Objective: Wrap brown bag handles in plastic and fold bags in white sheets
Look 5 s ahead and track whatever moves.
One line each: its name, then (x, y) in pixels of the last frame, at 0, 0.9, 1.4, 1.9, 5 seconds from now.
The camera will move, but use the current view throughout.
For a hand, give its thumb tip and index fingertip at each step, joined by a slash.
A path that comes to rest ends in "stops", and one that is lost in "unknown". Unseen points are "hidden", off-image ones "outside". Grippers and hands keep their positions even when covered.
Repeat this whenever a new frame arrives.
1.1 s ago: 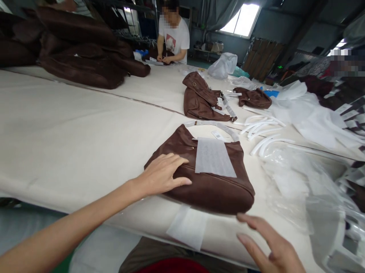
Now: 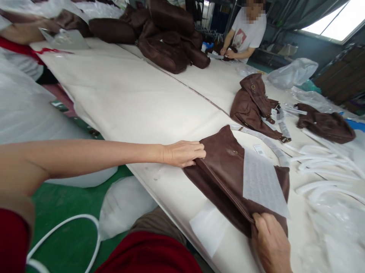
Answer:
brown leather handbag: (235, 182) (234, 173) (232, 172) (230, 173) (191, 163)
left hand: (196, 162)/(198, 163) (209, 191)/(226, 191) (207, 193)/(225, 193) (228, 188)/(245, 181) (133, 200)/(143, 194)
right hand: (257, 221)/(250, 216) (264, 236)/(248, 216) (236, 201)/(240, 184) (240, 206)/(243, 188) unknown

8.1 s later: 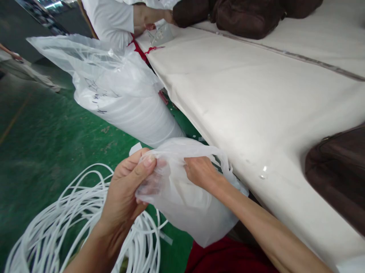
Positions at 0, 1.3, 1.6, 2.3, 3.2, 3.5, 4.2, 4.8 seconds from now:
translucent plastic bag: (191, 193) (190, 206) (173, 198) (167, 177) (163, 176) (197, 220) stops
stack of white foam sheets: hidden hidden hidden hidden (270, 101) (270, 90) (271, 90) (287, 69)
left hand: (158, 157)/(157, 166) (154, 126)/(156, 133) (157, 119)/(160, 128) (162, 120)/(165, 129) (150, 141)/(145, 137) (213, 143)/(198, 108) (239, 121)/(208, 87) (202, 44)/(200, 54)

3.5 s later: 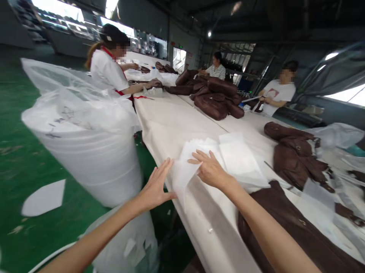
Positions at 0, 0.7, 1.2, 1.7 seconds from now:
stack of white foam sheets: (217, 159) (219, 158) (223, 151) (272, 115)
left hand: (176, 194)/(170, 160) (199, 176)/(181, 147) (183, 126)/(180, 128) (245, 82)/(238, 88)
right hand: (203, 168)/(192, 159) (238, 162)/(246, 160) (259, 147)/(265, 150) (332, 116)/(313, 115)

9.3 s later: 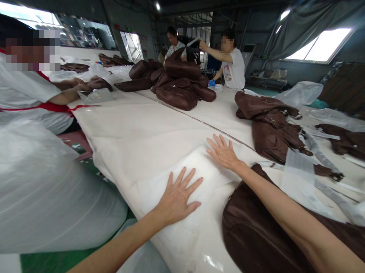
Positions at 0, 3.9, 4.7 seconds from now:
stack of white foam sheets: (182, 193) (179, 169) (179, 169)
left hand: (198, 202)/(202, 177) (314, 227)/(303, 227) outside

